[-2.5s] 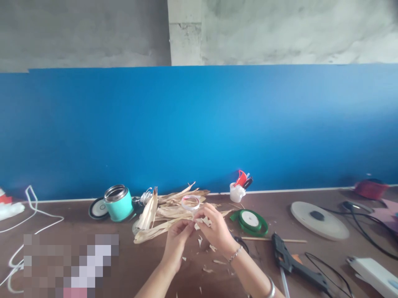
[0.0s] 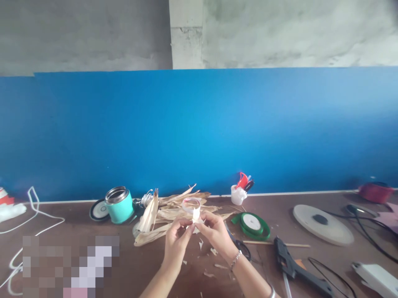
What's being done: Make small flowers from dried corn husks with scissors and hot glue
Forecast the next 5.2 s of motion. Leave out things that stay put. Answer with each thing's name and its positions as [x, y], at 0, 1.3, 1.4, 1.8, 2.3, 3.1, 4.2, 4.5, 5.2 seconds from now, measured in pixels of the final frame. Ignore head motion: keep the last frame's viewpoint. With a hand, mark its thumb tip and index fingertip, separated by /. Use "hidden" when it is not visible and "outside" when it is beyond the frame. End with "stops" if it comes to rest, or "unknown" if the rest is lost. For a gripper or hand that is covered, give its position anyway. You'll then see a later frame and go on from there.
small corn husk flower: [197, 219] [191, 224] [191, 225] [191, 222] [192, 221] [190, 224] [194, 228] [191, 226] [195, 230]
left hand: [193, 225]/[192, 226] [185, 227]/[186, 227] [185, 227]/[186, 228] [187, 225]/[188, 227] [189, 226]/[190, 223] [186, 228]/[189, 228] [187, 230]/[191, 233] [183, 229]/[187, 231] [189, 230]/[193, 233]
right hand: [195, 223]/[198, 227] [196, 226]/[197, 236] [195, 223]/[194, 236] [193, 224]/[194, 228] [195, 226]/[195, 229] [197, 227]/[193, 231] [198, 226]/[203, 217] [196, 233]/[200, 222] [201, 229]/[202, 216]

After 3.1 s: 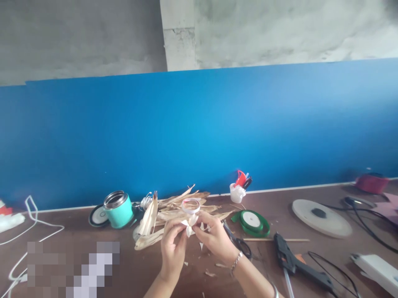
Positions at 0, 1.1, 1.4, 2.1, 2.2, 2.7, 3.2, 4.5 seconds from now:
small corn husk flower: [190, 224] [193, 228] [191, 227] [194, 230] [195, 230] [205, 235] [200, 231] [195, 229]
left hand: [186, 229]/[189, 228] [187, 231]/[191, 234] [183, 230]/[187, 232] [189, 231]/[193, 234] [191, 231]/[193, 233] [205, 239]/[206, 246] [195, 232]/[198, 236] [188, 232]/[191, 236]
right hand: [197, 227]/[193, 232] [198, 227]/[202, 217] [196, 234]/[200, 222] [200, 229]/[202, 216] [202, 225]/[202, 215] [205, 234]/[202, 219] [204, 225]/[204, 219] [201, 241]/[199, 224]

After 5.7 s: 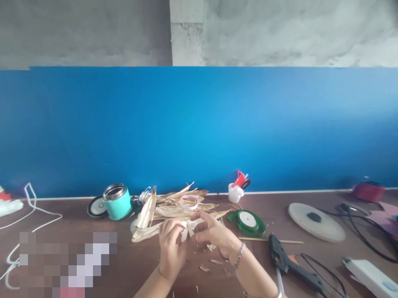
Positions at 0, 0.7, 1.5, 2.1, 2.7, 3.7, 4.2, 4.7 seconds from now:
small corn husk flower: [190, 227] [192, 226] [196, 222] [205, 211] [205, 211] [199, 216] [204, 216] [192, 224]
left hand: [186, 230]/[186, 236] [189, 228]/[189, 231] [191, 227]/[190, 226] [187, 222]/[182, 227] [186, 222]/[190, 226] [186, 225]/[187, 231] [187, 224]/[184, 222] [184, 225]/[188, 224]
right hand: [195, 241]/[193, 222] [196, 228]/[196, 215] [202, 221]/[201, 212] [208, 214]/[205, 209] [207, 213]/[205, 209] [203, 216]/[203, 209] [206, 212]/[207, 203] [197, 224]/[198, 212]

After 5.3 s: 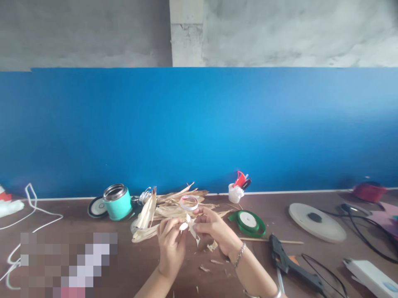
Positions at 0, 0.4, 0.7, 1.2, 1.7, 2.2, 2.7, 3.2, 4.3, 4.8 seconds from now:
small corn husk flower: [189, 225] [191, 225] [190, 225] [188, 224] [189, 224] [192, 226] [188, 222] [189, 220] [199, 221] [194, 220]
left hand: [184, 227]/[187, 227] [186, 226]/[188, 228] [185, 227]/[186, 231] [183, 226]/[187, 228] [185, 227]/[189, 228] [188, 228]/[192, 231] [184, 223]/[186, 228] [188, 224]/[188, 226] [186, 218]/[188, 224] [183, 215]/[184, 219]
right hand: [196, 228]/[194, 216] [195, 230]/[193, 218] [194, 232]/[192, 219] [196, 217]/[196, 217] [198, 230]/[196, 217] [198, 230]/[197, 215] [195, 227]/[196, 214] [194, 222]/[197, 213] [199, 217]/[205, 222] [198, 212]/[201, 223]

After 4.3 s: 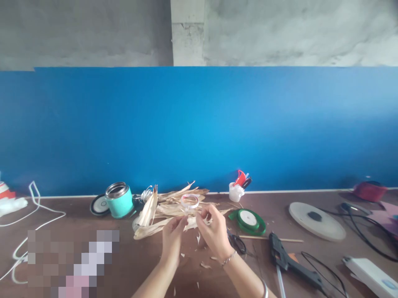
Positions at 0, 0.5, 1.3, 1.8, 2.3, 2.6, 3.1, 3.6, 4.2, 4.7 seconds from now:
small corn husk flower: [200, 219] [195, 217] [195, 218] [195, 217] [194, 215] [193, 214] [191, 218] [191, 221] stops
right hand: [200, 215]/[206, 220] [199, 210]/[201, 221] [195, 216]/[193, 219] [195, 213]/[197, 218] [194, 213]/[195, 218] [194, 215]/[195, 219] [194, 216]/[194, 221] [195, 219]/[194, 222] [195, 219]/[196, 229] [193, 225]/[195, 232]

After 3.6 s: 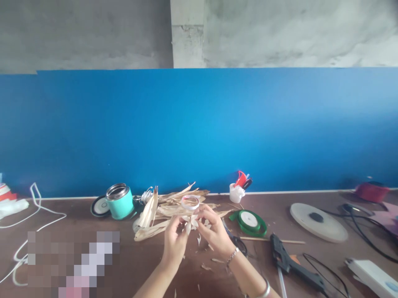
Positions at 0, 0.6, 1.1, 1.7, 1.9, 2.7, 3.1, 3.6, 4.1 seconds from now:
right hand: [196, 220]/[194, 223] [195, 220]/[197, 230] [194, 226]/[196, 234] [196, 225]/[198, 226] [196, 225]/[198, 224] [194, 226]/[195, 231] [195, 228]/[198, 233] [195, 230]/[196, 234] [192, 225]/[197, 231]

